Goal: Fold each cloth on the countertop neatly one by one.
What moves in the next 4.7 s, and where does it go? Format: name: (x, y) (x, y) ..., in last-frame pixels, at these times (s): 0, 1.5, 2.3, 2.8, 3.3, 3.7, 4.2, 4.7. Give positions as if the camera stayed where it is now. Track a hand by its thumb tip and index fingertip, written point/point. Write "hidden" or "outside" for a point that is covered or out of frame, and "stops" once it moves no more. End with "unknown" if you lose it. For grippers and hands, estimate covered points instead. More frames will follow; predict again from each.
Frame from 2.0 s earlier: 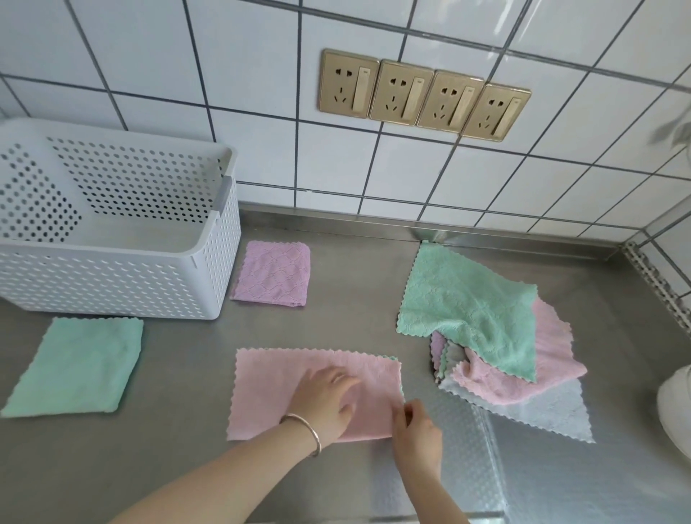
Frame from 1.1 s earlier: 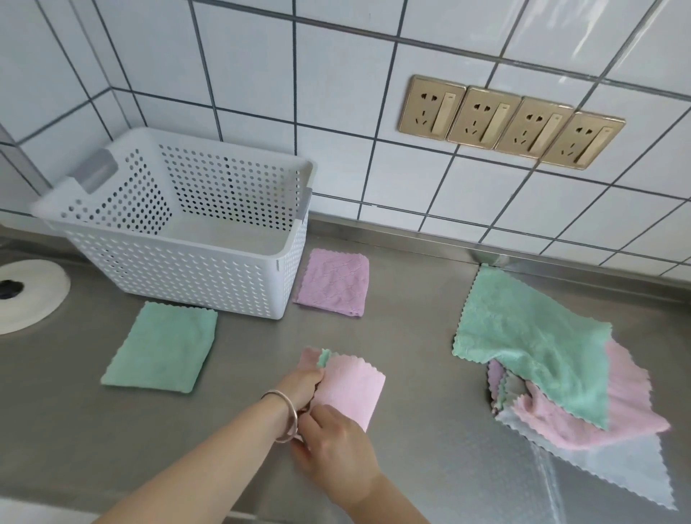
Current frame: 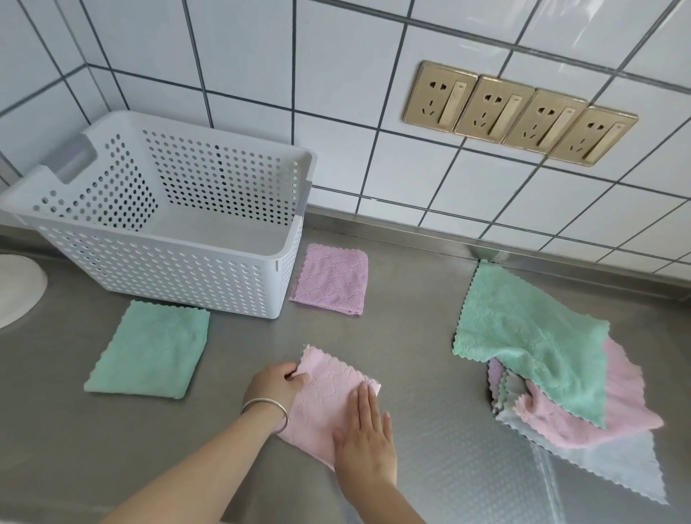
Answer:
pink and green cloth: (326, 404) (339, 269) stops
pink and green cloth: (532, 337) (532, 337) (532, 337) (535, 327) (512, 286) (402, 305) (368, 320) (403, 275)
left hand: (306, 375)/(298, 376) (316, 274)/(300, 259) (458, 384)/(474, 367) (474, 345)/(479, 339) (492, 249)/(486, 250) (440, 248)/(445, 251) (345, 233)/(355, 237) (337, 194)/(316, 209)
right hand: (346, 407)/(366, 376) (362, 272)/(363, 276) (500, 367)/(501, 371) (533, 348)/(531, 351) (605, 315)/(601, 318) (417, 306)/(411, 293) (401, 296)/(414, 326) (513, 275)/(518, 277)

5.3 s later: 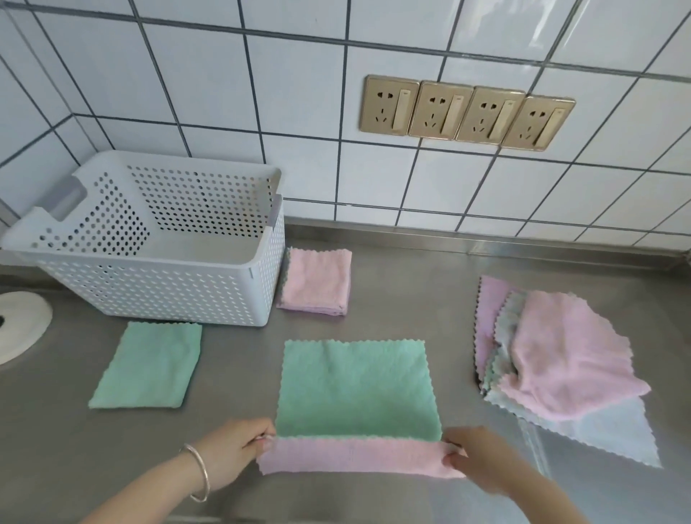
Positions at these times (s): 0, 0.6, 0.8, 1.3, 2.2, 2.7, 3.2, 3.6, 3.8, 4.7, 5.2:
pink and green cloth: (358, 405) (362, 394) (361, 389) (369, 383) (334, 373) (357, 358) (326, 375) (315, 377) (315, 379) (204, 381) (133, 357)
left hand: (271, 437)/(264, 452) (286, 355)/(292, 361) (286, 351)/(292, 355) (312, 367)/(309, 336) (402, 369)/(414, 368) (361, 358)/(354, 355) (314, 354)/(310, 364) (289, 361)/(287, 361) (288, 365)/(280, 361) (174, 376)/(161, 390) (112, 362)/(109, 361)
right hand: (444, 454)/(453, 467) (429, 373)/(433, 373) (428, 362)/(431, 363) (435, 365)/(448, 361) (404, 395)/(412, 401) (345, 428)/(351, 403) (341, 425)/(334, 373) (335, 426)/(324, 370) (319, 426)/(323, 400) (251, 392)/(259, 397) (185, 358)/(191, 365)

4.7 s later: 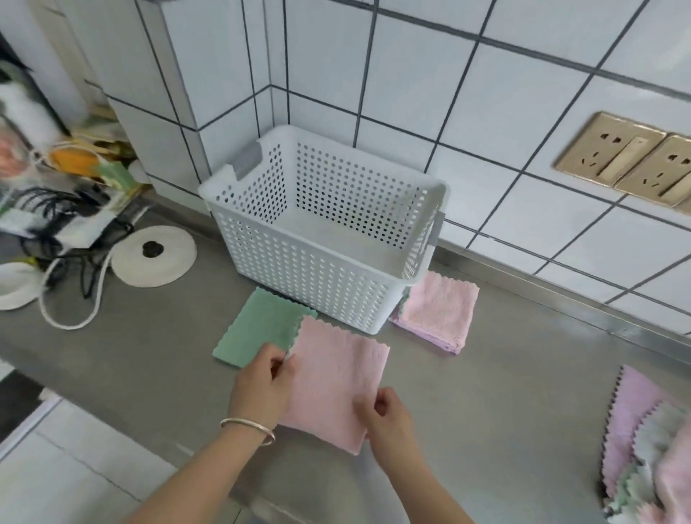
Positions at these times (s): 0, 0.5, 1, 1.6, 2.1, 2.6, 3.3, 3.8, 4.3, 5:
pink and green cloth: (333, 382) (266, 328) (261, 337) (262, 342) stops
pink and green cloth: (675, 481) (675, 481) (675, 481) (675, 481) (675, 481) outside (559, 380) (496, 357) (420, 467) (421, 452)
left hand: (294, 359)/(285, 371) (234, 317)/(234, 317) (224, 324)/(225, 325) (322, 355)/(332, 352) outside/(624, 517) outside (583, 301)/(580, 302) (423, 334)/(439, 338) (338, 463)/(335, 469) (373, 372)/(363, 373)
right hand: (357, 402)/(365, 412) (295, 339)/(299, 347) (287, 352)/(291, 359) (387, 409)/(387, 416) outside outside outside (681, 429)/(647, 423) outside (523, 460)/(521, 466)

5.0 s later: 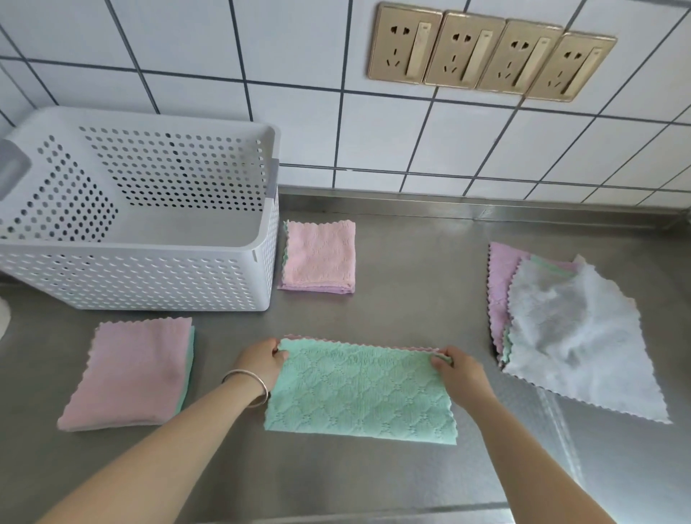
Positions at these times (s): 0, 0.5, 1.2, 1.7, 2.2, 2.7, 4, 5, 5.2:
pink and green cloth: (362, 391) (358, 388) (367, 390) (351, 354) (319, 376) (319, 379) (317, 254) stops
left hand: (282, 346)/(275, 351) (278, 349)/(269, 344) (380, 410)/(381, 364) (359, 352)/(352, 374) (292, 358)/(282, 344) (297, 372)/(270, 364) (322, 266)/(288, 240) (528, 375)/(533, 367) (536, 392)/(525, 373)
right hand: (435, 358)/(435, 363) (445, 349)/(450, 352) (444, 418)/(444, 422) (348, 410)/(348, 394) (316, 442)/(331, 375) (318, 419)/(334, 388) (340, 261)/(349, 256) (539, 382)/(532, 379) (548, 374)/(540, 372)

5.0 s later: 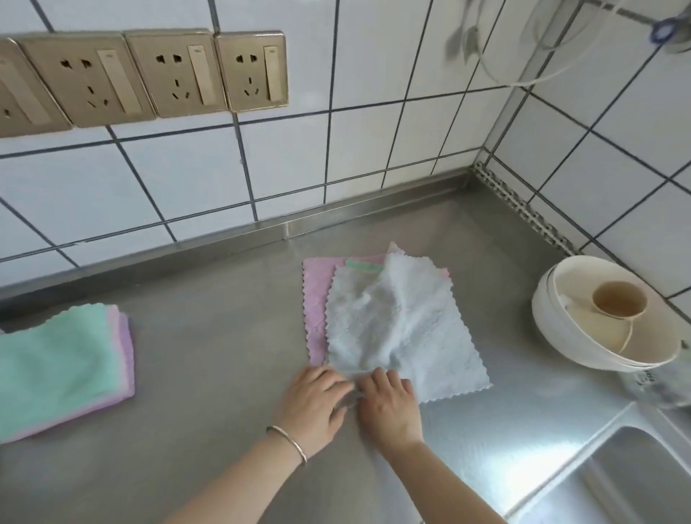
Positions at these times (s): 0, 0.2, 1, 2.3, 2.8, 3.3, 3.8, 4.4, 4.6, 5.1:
grey and purple cloth: (399, 324) (399, 322) (295, 276) outside (230, 510) (228, 504) (224, 510) (223, 512) outside outside
left hand: (345, 413)/(353, 396) (364, 422)/(355, 401) (170, 228)/(187, 229) outside (82, 522)/(96, 508) (83, 515)/(93, 502) outside/(154, 508) outside/(227, 474) (193, 499)/outside outside/(96, 515)
right hand: (369, 405)/(365, 402) (372, 394)/(368, 393) (405, 234)/(399, 243) outside/(297, 502) (289, 456)/(296, 447) (290, 436)/(300, 437) (307, 482)/(321, 461) (293, 518)/(289, 519) outside outside

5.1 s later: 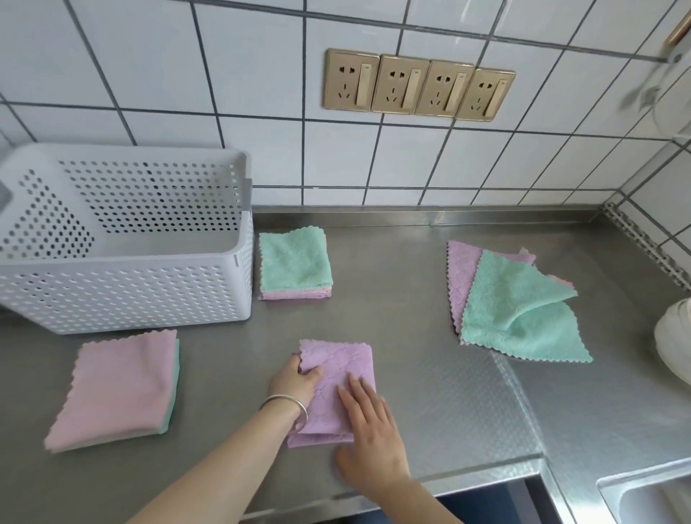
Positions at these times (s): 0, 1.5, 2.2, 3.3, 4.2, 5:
grey and purple cloth: (333, 389) (334, 397) (140, 373) (127, 385) hidden hidden
pink and green cloth: (520, 310) (520, 310) (520, 310) (520, 310) (520, 310) (529, 267)
left hand: (320, 369)/(306, 359) (305, 396)/(291, 395) (91, 376)/(62, 364) (119, 372)/(104, 356) (473, 363)/(479, 343) (540, 230)/(530, 226)
right hand: (340, 459)/(339, 391) (363, 402)/(373, 394) (172, 376)/(183, 375) (167, 388)/(161, 350) (499, 352)/(497, 349) (619, 273)/(611, 268)

